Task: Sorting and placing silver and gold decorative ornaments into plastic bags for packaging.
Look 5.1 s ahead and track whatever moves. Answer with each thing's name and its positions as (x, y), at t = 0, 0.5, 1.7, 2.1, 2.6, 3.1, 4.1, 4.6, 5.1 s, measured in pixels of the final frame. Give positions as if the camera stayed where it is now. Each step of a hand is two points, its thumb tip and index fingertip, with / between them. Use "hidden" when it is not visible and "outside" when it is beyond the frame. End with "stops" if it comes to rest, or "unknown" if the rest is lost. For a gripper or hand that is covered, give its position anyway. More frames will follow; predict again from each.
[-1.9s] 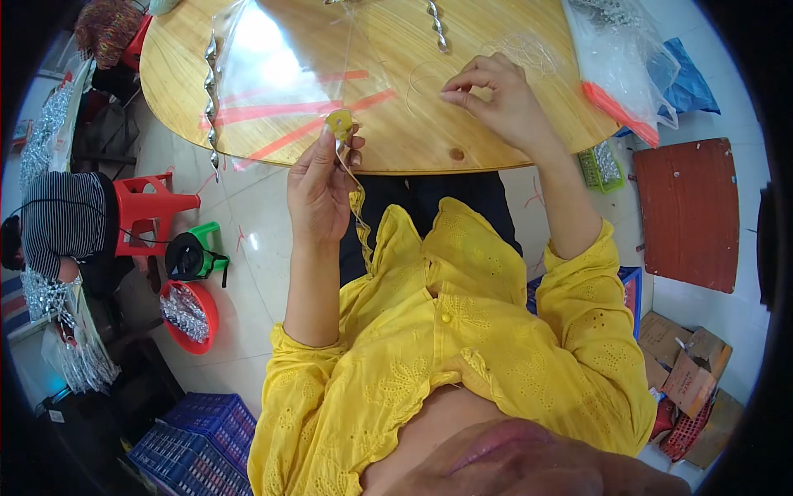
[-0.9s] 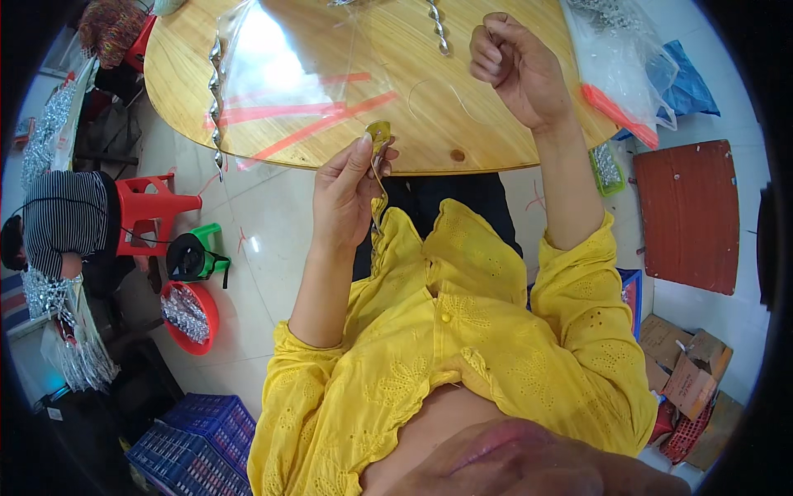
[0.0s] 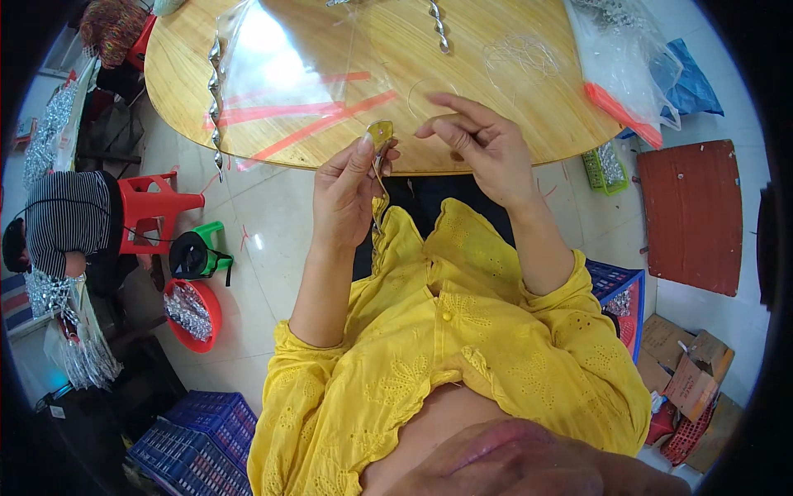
twisted silver spiral ornament: (380, 202) (373, 202) (384, 204) (378, 205) (377, 204) (383, 203) (390, 203) (398, 204) (391, 197)
thin silver string: hidden hidden (518, 69) (442, 117) (477, 117) (469, 138) (413, 144) (418, 134) (411, 128)
left hand: (363, 141)/(387, 132) (350, 143)/(375, 133) (371, 145)/(394, 140) (360, 144)/(383, 137) (358, 147)/(380, 137) (366, 143)/(387, 133) (381, 145)/(397, 131) (383, 149)/(410, 140) (367, 125)/(381, 114)
right hand: (443, 132)/(434, 98) (443, 136)/(443, 104) (530, 87)/(523, 75) (465, 113)/(459, 105) (490, 130)/(487, 115) (489, 136)/(493, 127) (427, 152)/(440, 144) (424, 149)/(427, 133) (432, 139)/(426, 122)

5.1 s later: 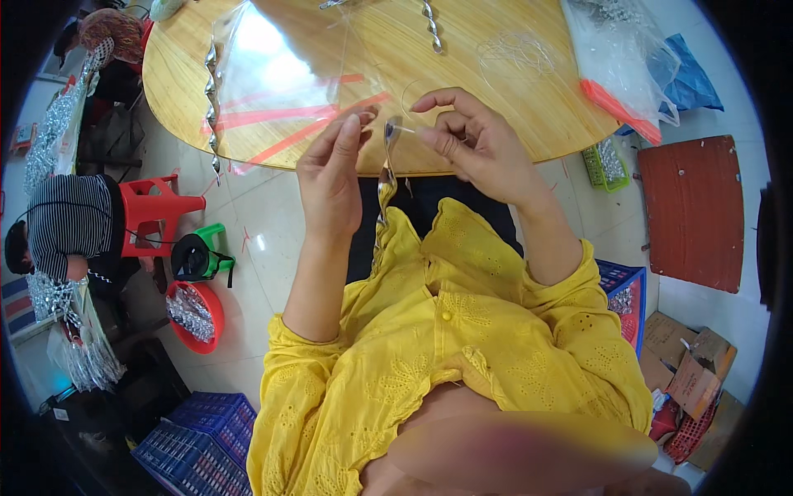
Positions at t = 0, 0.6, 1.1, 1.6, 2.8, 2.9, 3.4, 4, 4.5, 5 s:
twisted silver spiral ornament: (385, 198) (386, 208) (371, 202) (357, 213) (361, 237) (364, 233) hidden hidden (359, 166) (292, 241)
thin silver string: (404, 129) (419, 134) (412, 91) (390, 89) (376, 127) (379, 127) (401, 111) (415, 112) (408, 139) (264, 177)
left hand: (361, 127)/(374, 116) (404, 116)/(415, 105) (386, 80)/(394, 78) (367, 81)/(373, 81) (377, 96)/(391, 86) (386, 101)/(397, 90) (392, 115)/(400, 91) (400, 129)/(408, 120) (403, 153)/(414, 164) (305, 166)/(322, 165)
right hand: (425, 140)/(419, 122) (421, 100)/(418, 95) (447, 96)/(446, 94) (426, 80)/(427, 71) (420, 92)/(417, 67) (424, 83)/(422, 47) (427, 121)/(453, 81) (427, 146)/(402, 120) (424, 150)/(414, 142) (559, 80)/(565, 76)

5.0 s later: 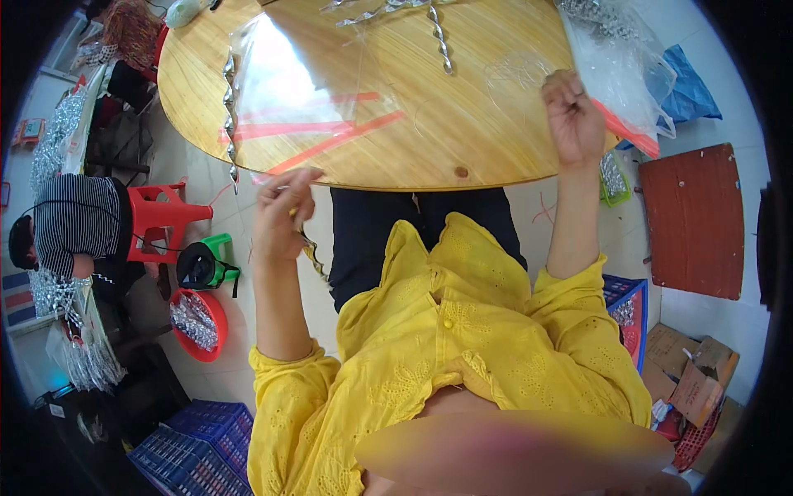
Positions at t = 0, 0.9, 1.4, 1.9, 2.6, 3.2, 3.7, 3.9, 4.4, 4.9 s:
twisted silver spiral ornament: (310, 250) (204, 93) (217, 98) (210, 107) (207, 115) stops
twisted silver spiral ornament: (439, 30) (439, 30) (439, 30) (439, 30) (439, 30) (438, 7) (437, 102) (414, 199) (385, 272) (371, 261)
thin silver string: (283, 188) (189, 162) hidden hidden hidden hidden hidden hidden hidden hidden
thin silver string: hidden hidden hidden (413, 114) (492, 120) (474, 108) (502, 111) (511, 106) (388, 177) (389, 179)
left hand: (322, 180)/(338, 180) (198, 163)/(209, 174) (215, 147)/(211, 146) (200, 146)/(211, 163) (362, 61)/(352, 34) outside/(424, 4) (400, 112)/(398, 119) (386, 256)/(382, 257) (385, 208)/(403, 194) (360, 174)/(387, 164)
right hand: (560, 101)/(566, 97) (521, 96)/(510, 76) (528, 131)/(522, 120) (427, 113)/(426, 100) (504, 99)/(505, 96) (476, 106)/(477, 106) (512, 99)/(509, 98) (525, 90)/(519, 88) (403, 169)/(405, 165) (417, 192)/(421, 186)

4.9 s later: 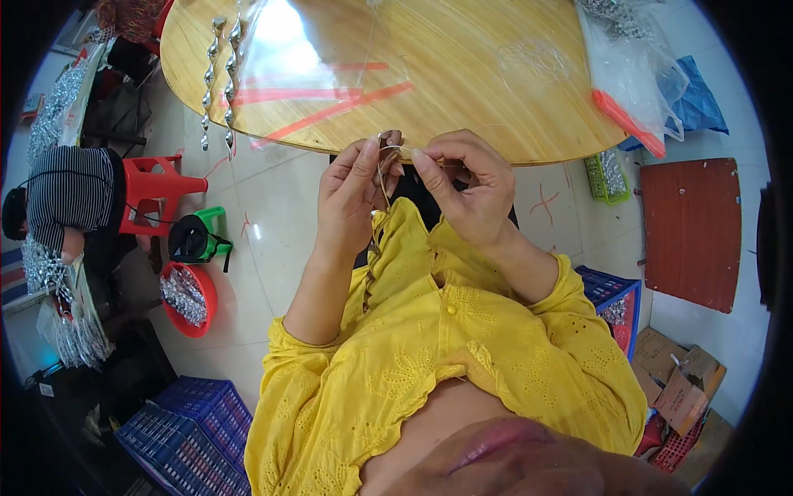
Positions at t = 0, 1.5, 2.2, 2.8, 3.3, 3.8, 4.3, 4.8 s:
twisted silver spiral ornament: (375, 229) (378, 227) (381, 237) (390, 230) (359, 235) (366, 233) (379, 229) (380, 227)
thin silver string: (398, 148) (403, 157) (418, 158) (420, 140) (420, 108) (424, 88) (417, 135) (444, 82)
left hand: (367, 140)/(395, 133) (368, 143)/(397, 138) (380, 155)/(410, 152) (360, 111)/(378, 114) (366, 90)/(375, 99) (403, 80)/(409, 90) (433, 87)/(443, 95) (427, 96)/(436, 97)
right hand: (426, 163)/(430, 157) (426, 176)/(435, 173) (418, 166)/(432, 124) (437, 155)/(423, 125) (476, 105)/(476, 99) (449, 91)/(453, 82) (460, 86)/(461, 75) (469, 64)/(480, 39)

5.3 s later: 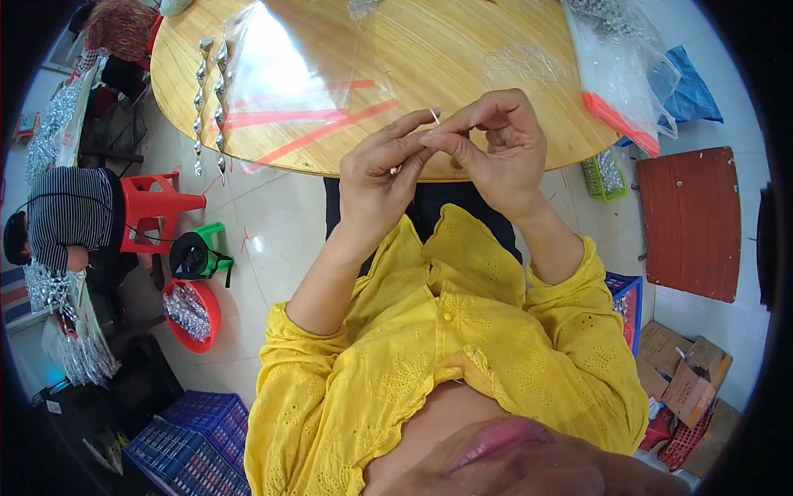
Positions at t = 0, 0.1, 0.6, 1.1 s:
left hand: (427, 145)/(434, 124) (424, 142)/(429, 126) (416, 141)/(427, 146) (402, 152)/(410, 153)
right hand: (447, 144)/(471, 115) (451, 136)/(466, 109) (458, 155)/(432, 124) (482, 113)/(471, 117)

